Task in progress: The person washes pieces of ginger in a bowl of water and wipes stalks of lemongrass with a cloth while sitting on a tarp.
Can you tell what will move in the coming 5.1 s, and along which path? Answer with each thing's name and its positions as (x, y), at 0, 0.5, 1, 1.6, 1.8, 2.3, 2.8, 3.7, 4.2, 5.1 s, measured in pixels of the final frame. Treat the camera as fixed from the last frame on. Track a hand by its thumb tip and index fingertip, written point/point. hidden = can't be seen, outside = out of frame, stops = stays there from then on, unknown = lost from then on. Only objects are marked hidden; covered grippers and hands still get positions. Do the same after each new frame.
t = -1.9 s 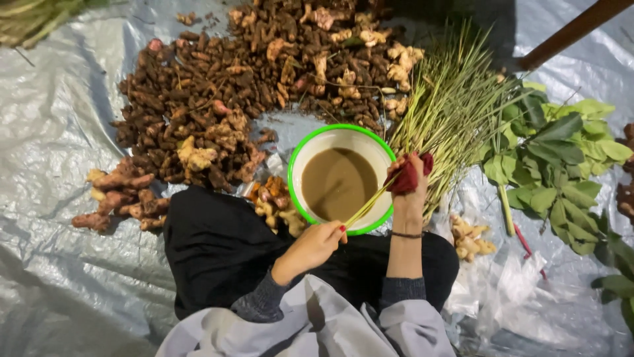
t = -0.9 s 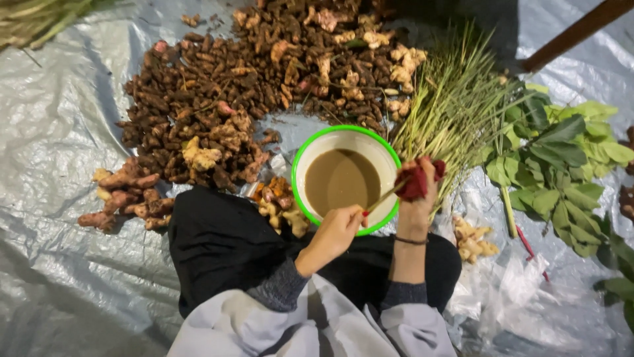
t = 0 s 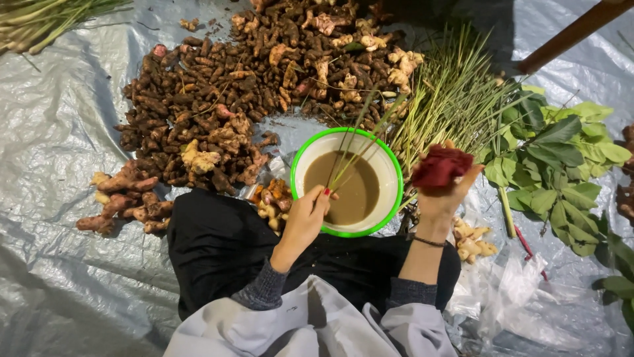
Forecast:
lemongrass stalk: (338, 180) (329, 181) (326, 176) (308, 164) (302, 164) (307, 164) (311, 164) (339, 183) (337, 186) (338, 189)
dark red cloth: (441, 168) (382, 184) (367, 185) (345, 178) (342, 182) (347, 186) (361, 178) (367, 187) (358, 194) (353, 199)
left hand: (324, 192)/(334, 205) (331, 194)/(339, 198) (330, 193)/(336, 193) (332, 182)/(333, 184) (329, 180)/(328, 182) (331, 184)/(332, 183) (304, 186)/(321, 194) (334, 187)/(332, 191) (332, 197)/(331, 198) (333, 199)/(333, 199)
right hand: (481, 169)/(452, 148) (402, 168)/(384, 165) (371, 165)/(377, 162) (366, 165)/(369, 162) (366, 168)/(368, 170) (353, 179)/(359, 167) (371, 171)/(368, 176) (382, 176)/(385, 156) (367, 172)/(366, 169) (361, 178)/(369, 180)

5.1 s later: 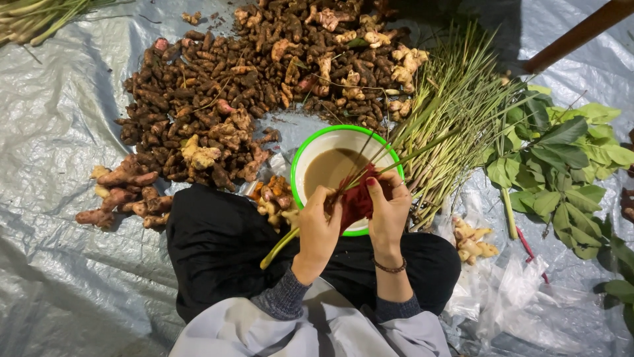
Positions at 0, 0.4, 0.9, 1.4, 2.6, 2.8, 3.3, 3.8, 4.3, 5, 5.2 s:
lemongrass stalk: (343, 188) (347, 192) (362, 193) (371, 198) (369, 214) (329, 200) (330, 191) (322, 184) (342, 195) (344, 198) (345, 199)
dark red cloth: (358, 199) (360, 198) (368, 195) (378, 190) (432, 184) (447, 190) (385, 197) (437, 199) (371, 198) stops
left hand: (337, 199)/(338, 199) (349, 194)/(347, 192) (360, 205)/(357, 213) (365, 211)/(361, 216) (362, 223)/(360, 228) (331, 205)/(330, 213) (332, 196)/(335, 199) (319, 189)/(319, 189) (341, 201)/(340, 201) (345, 206)/(343, 205) (346, 207)/(346, 206)
right hand: (367, 178)/(374, 180) (372, 170)/(374, 178) (390, 173)/(385, 175) (407, 171)/(403, 170) (468, 165)/(455, 165) (476, 167)/(463, 165) (418, 173)/(405, 166) (461, 190)/(461, 176) (394, 179)/(390, 172) (395, 181)/(393, 175) (396, 180)/(394, 176)

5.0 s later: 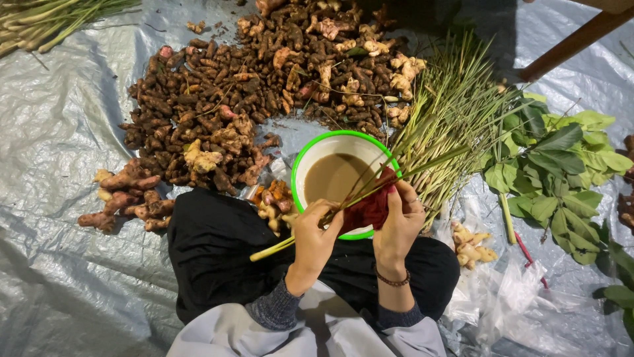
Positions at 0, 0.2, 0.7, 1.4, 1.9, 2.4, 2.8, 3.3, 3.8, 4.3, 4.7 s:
lemongrass stalk: (344, 203) (345, 204) (347, 207) (352, 208) (352, 211) (347, 217) (318, 202) (328, 201) (342, 210) (351, 216) (353, 220)
dark red cloth: (369, 206) (371, 207) (372, 207) (378, 202) (387, 201) (413, 200) (448, 203) (355, 213) (372, 209) (404, 204) (422, 203)
left hand: (345, 211)/(343, 210) (345, 212)/(345, 211) (345, 213)/(346, 213) (351, 212)/(347, 219) (353, 215)/(345, 222) (352, 220)/(344, 224) (320, 205)/(315, 208) (327, 203)/(323, 211) (345, 212)/(340, 218) (355, 219)/(349, 222) (356, 223)/(352, 225)
right hand: (394, 186)/(392, 180) (394, 186)/(393, 182) (395, 184)/(394, 184) (404, 183)/(404, 182) (411, 184)/(413, 180) (442, 182)/(446, 183) (486, 192)/(481, 178) (376, 187)/(375, 175) (391, 183)/(391, 187) (434, 179)/(432, 188) (459, 181)/(454, 188)

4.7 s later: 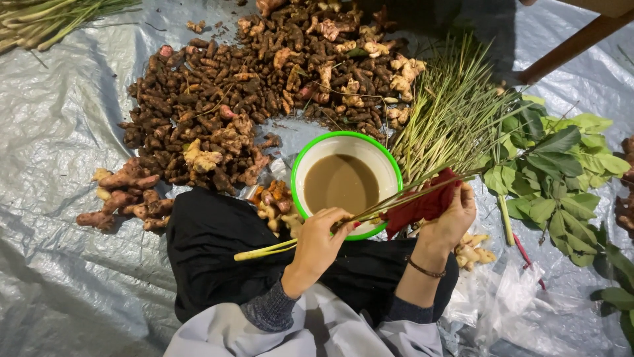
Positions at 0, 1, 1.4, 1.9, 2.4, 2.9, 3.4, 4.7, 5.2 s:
lemongrass stalk: (354, 218) (334, 207) (336, 202) (344, 203) (347, 208) (345, 207) (345, 211) (319, 203) (326, 198)
dark red cloth: (422, 202) (367, 212) (373, 209) (361, 203) (372, 205) (377, 207) (387, 204) (443, 206) (375, 204)
left hand: (357, 222)/(353, 223) (337, 209)/(334, 212) (340, 211)/(340, 211) (340, 213)/(342, 207) (348, 217)/(351, 212) (346, 216)/(348, 213) (347, 219)/(348, 215) (319, 209)/(320, 202) (323, 207)/(326, 202)
right hand: (459, 181)/(454, 188) (401, 184)/(403, 175) (389, 182)/(393, 168) (378, 185)/(381, 176) (390, 182)/(390, 182) (395, 181)/(396, 184) (408, 180)/(408, 181) (490, 187)/(487, 192) (394, 179)/(392, 173)

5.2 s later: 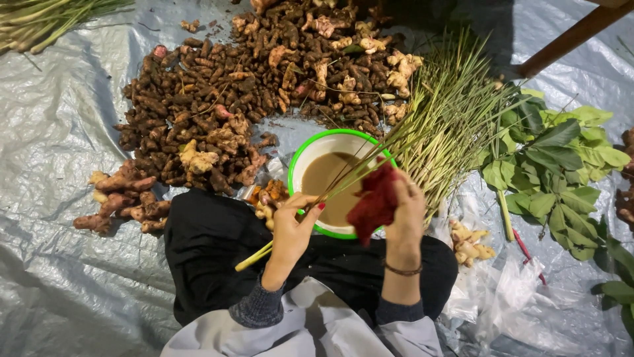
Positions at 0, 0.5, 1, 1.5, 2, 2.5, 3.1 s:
lemongrass stalk: (325, 196) (333, 202) (341, 207) (319, 199) (328, 196) (334, 200) (307, 195)
dark red cloth: (374, 202) (360, 209) (403, 199) (440, 200) (344, 210) (356, 208) (438, 197)
left hand: (322, 205)/(325, 201) (334, 210)/(335, 207) (344, 216)/(343, 214) (318, 203)/(316, 203) (322, 202)/(322, 203) (334, 204)/(340, 216) (309, 195)/(318, 207)
right hand: (393, 177)/(391, 170) (375, 179)/(377, 181) (435, 174)/(434, 178) (478, 181)/(470, 173) (361, 182)/(363, 173) (368, 178)/(367, 178) (481, 180)/(479, 174)

